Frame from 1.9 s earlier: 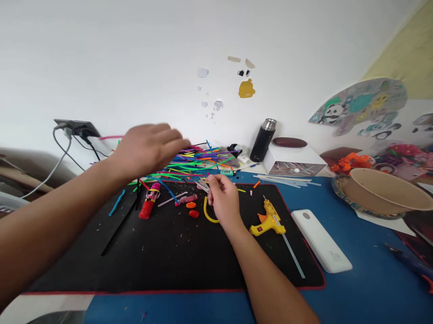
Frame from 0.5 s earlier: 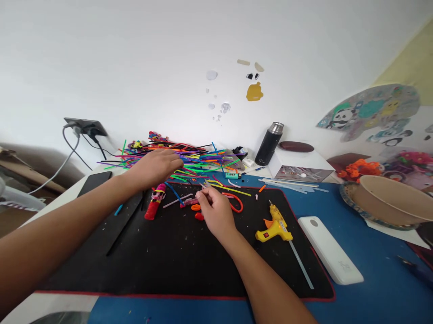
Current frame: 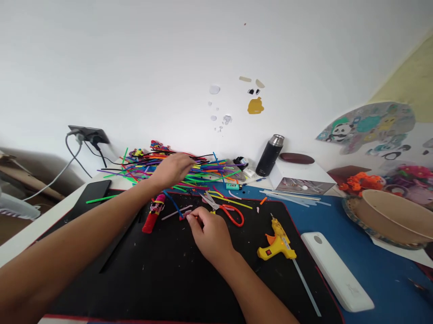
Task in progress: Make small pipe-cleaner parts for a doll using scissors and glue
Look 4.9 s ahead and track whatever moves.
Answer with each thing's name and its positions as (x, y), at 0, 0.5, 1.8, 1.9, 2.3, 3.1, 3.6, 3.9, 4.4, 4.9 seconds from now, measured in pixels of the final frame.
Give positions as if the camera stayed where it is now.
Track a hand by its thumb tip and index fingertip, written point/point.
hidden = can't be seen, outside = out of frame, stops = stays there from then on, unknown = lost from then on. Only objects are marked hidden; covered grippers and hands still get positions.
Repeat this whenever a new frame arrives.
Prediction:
long red pipe cleaner: hidden hidden hidden hidden (187, 134) (199, 195) (199, 198) (200, 198) (229, 194) (220, 195)
left hand: (192, 165)/(194, 165) (191, 168)/(195, 170) (198, 158)/(198, 159) (199, 155)/(197, 155) (199, 107)/(199, 106) (161, 171)/(154, 173) (169, 183)/(165, 184) (172, 186)/(170, 188) (193, 219)/(191, 222) (190, 230)/(188, 237)
right hand: (190, 216)/(188, 220) (182, 229)/(183, 231) (172, 246)/(178, 244) (173, 245)/(178, 242) (172, 242)/(179, 242) (199, 201)/(196, 205) (213, 193)/(209, 204) (217, 191)/(216, 206) (231, 186)/(222, 196) (212, 194)/(208, 204)

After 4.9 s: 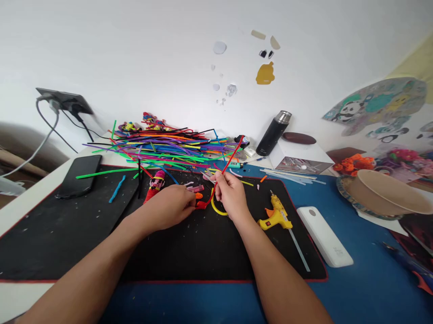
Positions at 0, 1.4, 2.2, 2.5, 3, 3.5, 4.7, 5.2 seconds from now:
long red pipe cleaner: (224, 171) (229, 179) (222, 176) (211, 179) (198, 207) (191, 251) (232, 257) (194, 228)
yellow hot glue gun: (278, 214) (278, 214) (278, 214) (278, 214) (278, 214) (278, 214) (259, 187) (230, 173)
left hand: (192, 205)/(190, 211) (194, 185)/(193, 189) (198, 191)/(202, 194) (202, 183)/(207, 180) (187, 173)/(188, 176) (201, 187)/(200, 193) (252, 206)/(246, 214) (195, 165)/(193, 175)
right hand: (216, 170)/(211, 181) (200, 184)/(195, 183) (206, 178)/(205, 185) (203, 177)/(201, 187) (194, 181)/(196, 192) (269, 223)/(261, 233) (253, 187)/(242, 198) (226, 174)/(217, 175)

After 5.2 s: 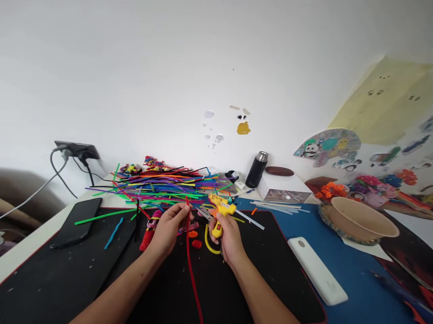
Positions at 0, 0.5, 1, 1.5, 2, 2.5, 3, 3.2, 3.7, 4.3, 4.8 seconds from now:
long red pipe cleaner: (191, 268) (167, 274) (164, 275) (164, 275) (164, 276) (164, 276) (164, 277) (164, 276) (164, 276) (164, 276) (160, 273)
yellow hot glue gun: (222, 208) (216, 216) (216, 217) (217, 218) (216, 217) (217, 218) (216, 218) (216, 218) (215, 218) (215, 218) (222, 214)
left hand: (192, 205)/(190, 213) (193, 209)/(190, 217) (195, 212)/(193, 218) (197, 212)/(194, 218) (196, 212)/(193, 218) (197, 212)/(194, 218) (195, 210)/(192, 217) (195, 211)/(192, 217) (194, 211)/(192, 216) (193, 210)/(191, 218) (189, 208)/(187, 214)
right hand: (218, 210)/(211, 211) (211, 218)/(203, 229) (210, 220)/(204, 236) (209, 219)/(205, 238) (208, 220)/(207, 240) (209, 219)/(208, 242) (207, 220)/(207, 243) (207, 221)/(206, 241) (206, 222)/(206, 242) (205, 221)/(206, 242) (214, 216)/(208, 228)

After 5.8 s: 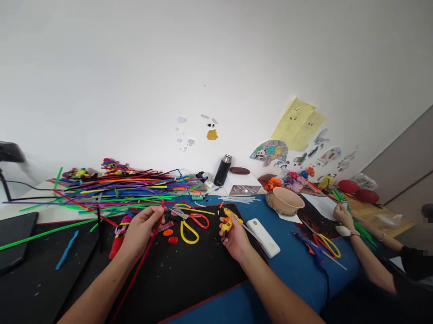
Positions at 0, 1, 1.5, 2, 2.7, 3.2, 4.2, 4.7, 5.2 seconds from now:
long red pipe cleaner: (141, 264) (146, 270) (148, 263) (155, 265) (167, 266) (163, 267) (186, 260) (196, 251) (214, 247)
yellow hot glue gun: (231, 219) (232, 229) stops
left hand: (165, 207)/(163, 217) (172, 215)/(171, 221) (165, 212)/(165, 217) (174, 216)/(174, 219) (178, 213)/(173, 220) (181, 216)/(174, 219) (175, 217)/(172, 221) (168, 206)/(168, 208) (172, 224)/(175, 227)
right hand: (231, 213)/(222, 219) (191, 237)/(189, 245) (166, 214)/(167, 226) (171, 221)/(174, 228) (174, 224)/(178, 229) (173, 224)/(176, 229) (175, 218)/(171, 231) (192, 202)/(189, 213) (199, 198)/(197, 209)

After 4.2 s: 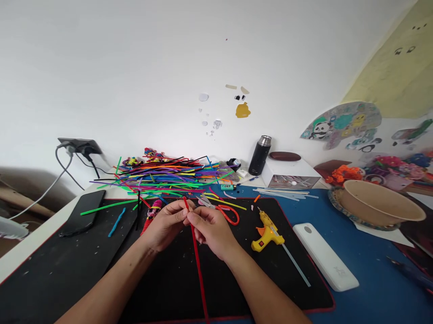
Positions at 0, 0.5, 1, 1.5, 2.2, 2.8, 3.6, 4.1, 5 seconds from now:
long red pipe cleaner: (199, 265) (212, 257) (236, 258) (235, 262) (217, 263) (215, 263) (214, 264) (210, 267) (208, 270)
small orange pipe-cleaner coil: (192, 222) (192, 222) (192, 222) (195, 223) (186, 202) (187, 204) (186, 206) (187, 207) (187, 210)
left hand: (189, 210)/(189, 213) (183, 196)/(186, 198) (195, 215)/(199, 218) (197, 221)/(195, 225) (187, 204)/(191, 201) (188, 206)/(192, 200) (186, 202)/(189, 201) (187, 204)/(188, 202) (188, 206)/(188, 201)
right hand: (188, 212)/(186, 225) (210, 194)/(208, 206) (219, 189)/(218, 203) (212, 192)/(212, 208) (189, 209)/(197, 227) (190, 208)/(198, 226) (188, 210)/(194, 228) (187, 214)/(189, 225) (188, 214)/(189, 219)

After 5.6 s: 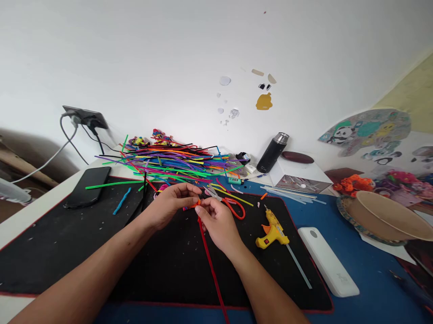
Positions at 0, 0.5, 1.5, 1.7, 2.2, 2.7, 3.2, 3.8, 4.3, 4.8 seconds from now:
long red pipe cleaner: (210, 261) (203, 261) (215, 267) (220, 268) (226, 273) (200, 218) (199, 212) (197, 207) (196, 213) (195, 217)
small orange pipe-cleaner coil: (198, 202) (195, 203) (192, 215) (194, 217) (193, 218) (194, 218) (194, 211) (194, 202) (190, 212) (190, 219)
left hand: (201, 200)/(200, 193) (198, 199)/(198, 191) (197, 214)/(200, 205) (200, 216)/(203, 207) (198, 217)/(203, 208) (200, 216)/(203, 208) (202, 206)/(199, 204) (198, 198)/(196, 191) (196, 208)/(200, 198) (197, 217)/(202, 204)
right hand: (196, 207)/(197, 210) (191, 212)/(192, 216) (196, 215)/(199, 219) (198, 215)/(201, 220) (201, 215)/(201, 218) (199, 214)/(195, 216) (199, 213)/(196, 213) (197, 211)/(194, 215) (195, 212)/(195, 217) (197, 216)/(198, 219)

